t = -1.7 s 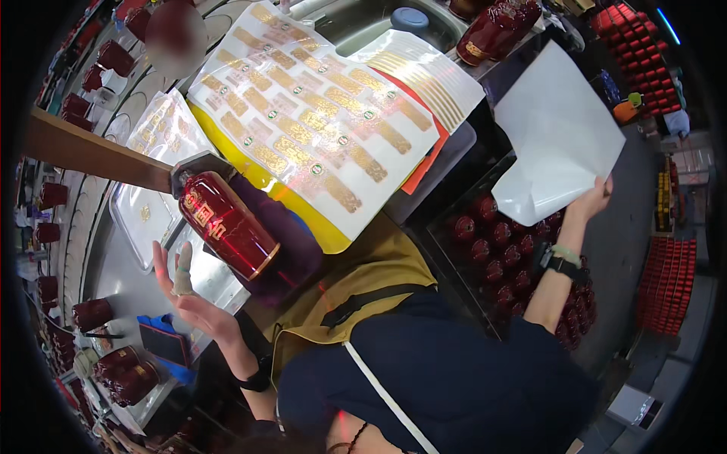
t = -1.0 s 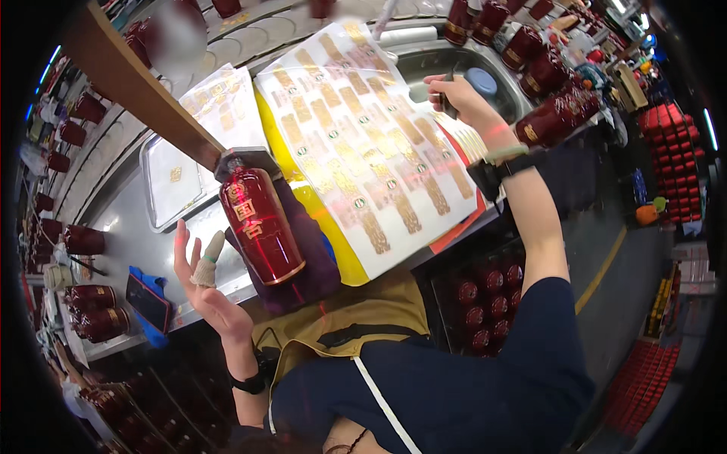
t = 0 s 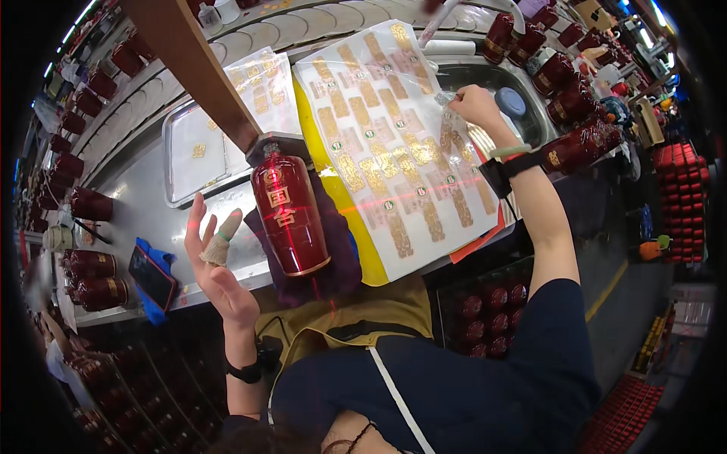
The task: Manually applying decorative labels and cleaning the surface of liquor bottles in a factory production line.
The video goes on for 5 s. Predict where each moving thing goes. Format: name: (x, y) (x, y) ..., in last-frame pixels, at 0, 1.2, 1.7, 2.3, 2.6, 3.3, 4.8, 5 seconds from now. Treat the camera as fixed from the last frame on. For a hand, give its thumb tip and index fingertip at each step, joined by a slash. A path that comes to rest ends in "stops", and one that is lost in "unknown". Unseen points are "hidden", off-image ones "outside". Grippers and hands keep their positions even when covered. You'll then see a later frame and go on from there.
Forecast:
gold decal strip with green emblem: (452, 132) (360, 224) (307, 245) (307, 230) stops
dark green squeegee card: hidden (415, 213) (373, 218) (366, 212) stops
left hand: (210, 273)/(224, 207) (318, 281)/(320, 248) (281, 259)/(273, 242) (276, 240)/(271, 224) stops
right hand: (447, 107)/(455, 103) (376, 214)/(379, 193) (340, 237)/(350, 231) (332, 222)/(340, 219) stops

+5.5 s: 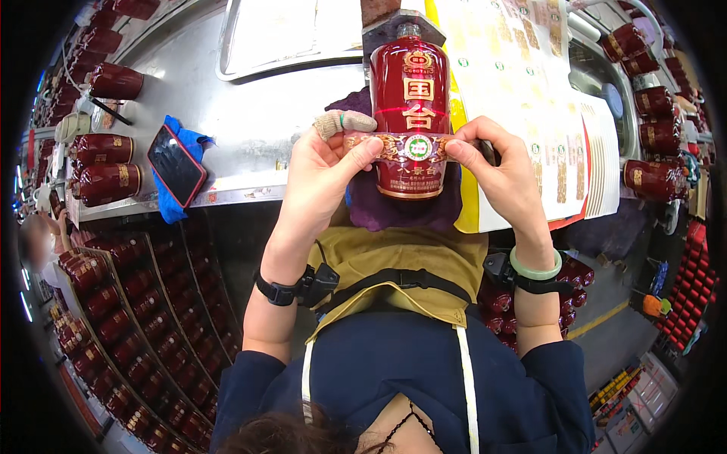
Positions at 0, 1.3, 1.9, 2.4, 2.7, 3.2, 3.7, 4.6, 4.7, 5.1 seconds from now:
gold decal strip with green emblem: (417, 148) (422, 148) (427, 147) (419, 147) (417, 146) (411, 144) (409, 147) (409, 153) (395, 151) (388, 149)
dark green squeegee card: (488, 152) (483, 155) (465, 174) (454, 163) (454, 175) (472, 146) (493, 148) (471, 148) (473, 146) (464, 140)
left hand: (377, 142)/(370, 124) (371, 142)/(361, 117) (420, 219)/(369, 129) (405, 186)/(381, 130) (400, 188)/(381, 136) (384, 190)/(382, 161) (396, 180)/(369, 123) (403, 192)/(390, 137) (418, 208)/(421, 144) (416, 192)/(419, 128)
right hand: (446, 147)/(454, 149) (487, 136)/(475, 120) (414, 187)/(457, 108) (452, 205)/(443, 185) (446, 222)/(437, 202) (473, 139)/(484, 121) (447, 134)/(461, 108) (432, 146)/(434, 116) (441, 138)/(437, 116) (474, 128)/(476, 106)

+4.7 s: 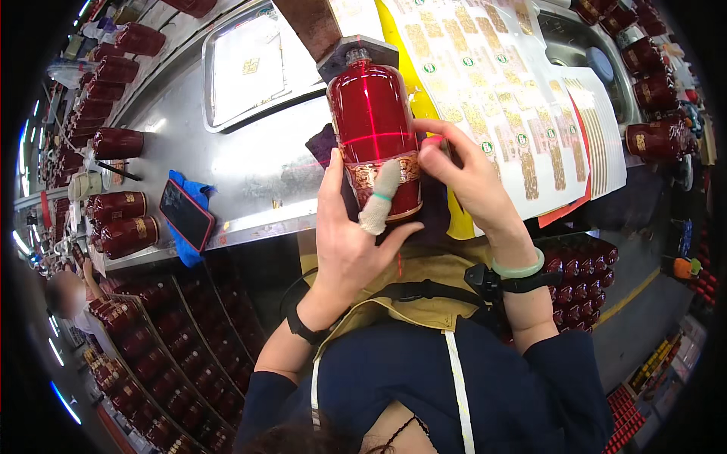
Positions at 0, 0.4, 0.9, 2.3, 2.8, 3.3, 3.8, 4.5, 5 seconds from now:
gold decal strip with green emblem: (373, 175) (365, 174) (384, 170) (389, 171) (401, 167) (406, 167) (403, 167) stops
dark green squeegee card: (450, 153) (436, 150) (444, 149) (432, 174) (437, 172) (440, 138) (376, 221) (473, 102) (458, 130)
left hand: (408, 224)/(392, 165) (404, 208)/(387, 150) (391, 194)/(336, 133) (371, 170)/(338, 125) (393, 206)/(348, 139) (406, 208)/(386, 144) (400, 196)/(342, 145) (417, 217)/(334, 138) (375, 163)/(340, 116)
right hand: (414, 153)/(411, 129) (442, 136)/(443, 112) (445, 136)/(450, 119) (430, 158)/(433, 138) (433, 156)/(437, 138) (443, 118)/(441, 94) (415, 210)/(393, 207) (476, 102)/(480, 81) (460, 129)/(467, 107)

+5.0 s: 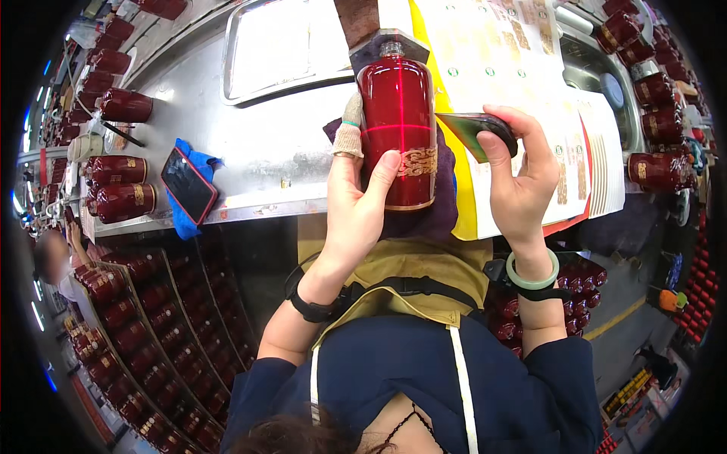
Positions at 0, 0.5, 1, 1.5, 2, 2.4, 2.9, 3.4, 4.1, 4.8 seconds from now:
gold decal strip with green emblem: (417, 162) (422, 160) (413, 163) (418, 163) (425, 161) (412, 164) (411, 164) (412, 164) (401, 166) (404, 163)
dark green squeegee card: (478, 133) (479, 133) (472, 159) (453, 201) (480, 187) (457, 169) (456, 168) (472, 149) (409, 171) (412, 136)
left hand: (394, 153)/(364, 104) (399, 150)/(357, 105) (386, 172)/(352, 111) (408, 173)/(349, 106) (403, 171)/(383, 118) (387, 155)/(334, 103) (400, 159)/(355, 113) (387, 161)/(358, 112) (404, 200)/(383, 148) (407, 205)/(347, 135)
right hand: (480, 132)/(490, 113) (480, 134)/(490, 115) (477, 157)/(479, 128) (411, 219)/(446, 177) (435, 183)/(462, 169) (418, 165)/(439, 159) (414, 166)/(437, 158) (449, 156)/(473, 95) (429, 180)/(414, 148) (437, 147)/(424, 127)

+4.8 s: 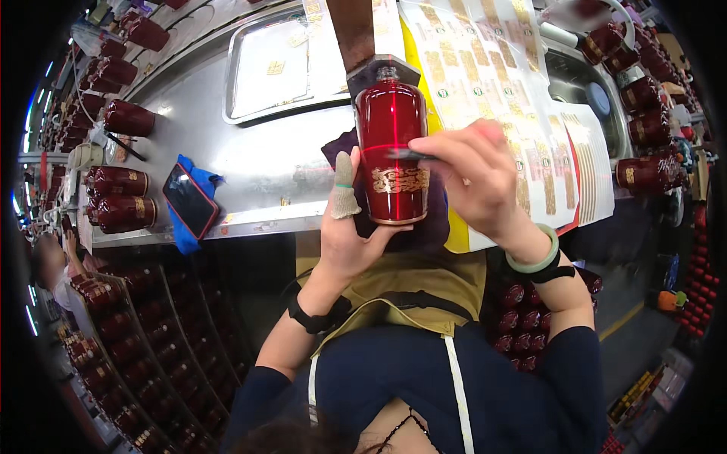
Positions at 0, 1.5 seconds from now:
dark green squeegee card: (407, 154) (447, 151)
left hand: (403, 221)/(347, 154) (404, 184)/(362, 130)
right hand: (430, 164)/(418, 146) (454, 153)/(457, 135)

